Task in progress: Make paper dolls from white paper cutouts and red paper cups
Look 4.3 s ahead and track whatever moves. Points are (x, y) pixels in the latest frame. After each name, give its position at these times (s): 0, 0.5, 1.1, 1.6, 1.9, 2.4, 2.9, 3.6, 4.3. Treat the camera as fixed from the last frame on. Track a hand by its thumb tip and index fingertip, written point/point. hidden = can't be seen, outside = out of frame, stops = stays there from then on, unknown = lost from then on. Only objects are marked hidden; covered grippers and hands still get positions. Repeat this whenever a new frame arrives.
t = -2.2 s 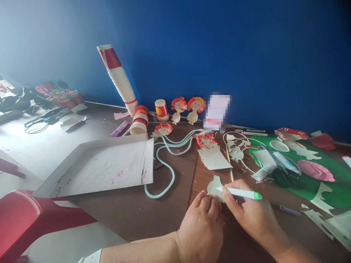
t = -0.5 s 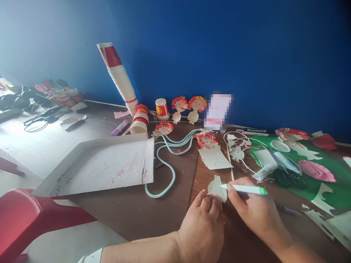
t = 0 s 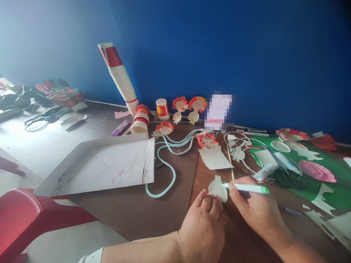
white marker with green end: (247, 188) (247, 188) (247, 186) (256, 191) (256, 191) (254, 194) (250, 193) (246, 193) (251, 194)
left hand: (226, 224)/(222, 207) (226, 224)/(222, 207) (226, 225)/(222, 207) (224, 223)/(221, 208) (225, 226)/(223, 205) (227, 221)/(221, 207) (228, 217)/(223, 204) (227, 218)/(222, 203) (226, 220)/(222, 206)
right hand: (230, 184)/(233, 187) (231, 184)/(234, 186) (230, 183)/(233, 185) (237, 184)/(239, 186) (238, 186)/(240, 188) (236, 189)/(238, 190) (234, 189)/(235, 190) stops

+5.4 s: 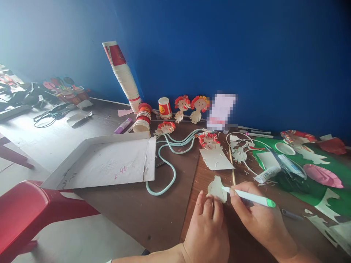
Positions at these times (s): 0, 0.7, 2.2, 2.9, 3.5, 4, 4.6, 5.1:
white marker with green end: (250, 197) (245, 197) (242, 198) (248, 197) (243, 196) (240, 196) (243, 196) (239, 194)
right hand: (231, 192)/(233, 192) (228, 193)/(230, 192) (225, 193)/(228, 194) (228, 192)/(230, 192) (226, 192)/(228, 192) (224, 192)/(226, 192) (226, 191)/(228, 190) (223, 190)/(225, 190)

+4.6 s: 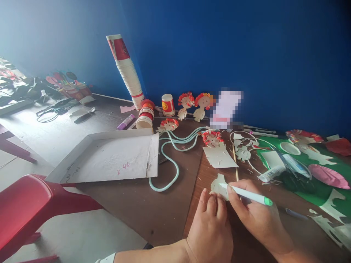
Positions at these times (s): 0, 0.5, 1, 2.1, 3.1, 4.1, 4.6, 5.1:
white marker with green end: (247, 194) (243, 192) (248, 193) (259, 189) (287, 155) (255, 140) (270, 140) (261, 144)
white rounded paper doll cutout: (220, 186) (220, 186) (220, 186) (220, 187) (250, 149) (235, 138) (234, 138) (231, 138)
left hand: (231, 222)/(226, 203) (231, 221)/(226, 203) (232, 222)/(226, 204) (230, 225)/(223, 205) (235, 154)/(234, 141) (237, 137)/(226, 145) (235, 137)/(227, 144) (234, 137)/(227, 145)
right hand: (230, 189)/(231, 188) (226, 188)/(229, 188) (229, 188)/(231, 187) (244, 182)/(240, 173) (268, 147)/(268, 140) (245, 133)/(245, 128) (261, 132)/(255, 127) (243, 139)/(243, 135)

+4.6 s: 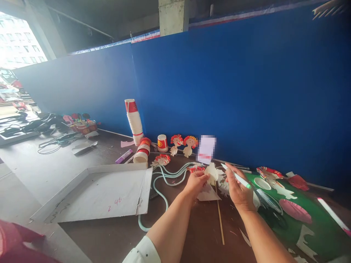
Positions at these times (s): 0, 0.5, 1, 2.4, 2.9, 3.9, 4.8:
white marker with green end: (237, 176) (231, 179) (229, 178) (229, 179) (229, 179) (229, 178) (234, 180)
right hand: (228, 169)/(226, 164) (218, 174)/(219, 171) (216, 175)/(217, 173) (216, 174)/(217, 173) (216, 175)/(217, 173) (217, 175)/(218, 173) (219, 174)/(219, 173)

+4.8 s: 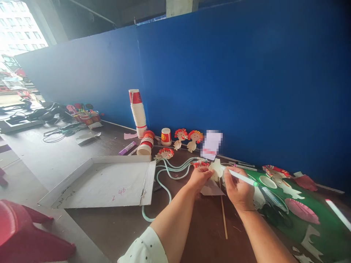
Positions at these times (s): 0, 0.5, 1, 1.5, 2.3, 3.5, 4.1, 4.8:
white rounded paper doll cutout: (217, 169) (216, 170) (216, 171) (217, 168) (222, 168) (220, 163) (217, 161) (220, 164)
left hand: (218, 169)/(212, 175) (219, 169)/(215, 176) (219, 170)/(215, 175) (217, 168)/(214, 174) (221, 168)/(214, 172) (219, 166)/(216, 169) (219, 167)/(213, 171) (220, 170)/(214, 172)
right hand: (225, 170)/(226, 169) (222, 171)/(223, 170) (222, 171)/(223, 170) (231, 167)/(232, 164) (229, 168)/(231, 165) (225, 169)/(227, 165) stops

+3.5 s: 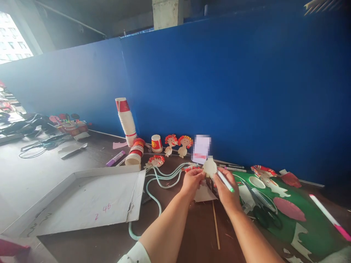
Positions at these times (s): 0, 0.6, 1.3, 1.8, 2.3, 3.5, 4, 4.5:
white marker with green end: (225, 180) (225, 181) (225, 180) (225, 181) (223, 183) (255, 194) (248, 192) hidden
right hand: (214, 173)/(217, 169) (213, 172)/(217, 169) (214, 173)/(217, 169) (214, 173)/(217, 170) (212, 175)/(215, 170) (264, 194)/(243, 183) (253, 186)/(239, 176) (225, 188)/(223, 179)

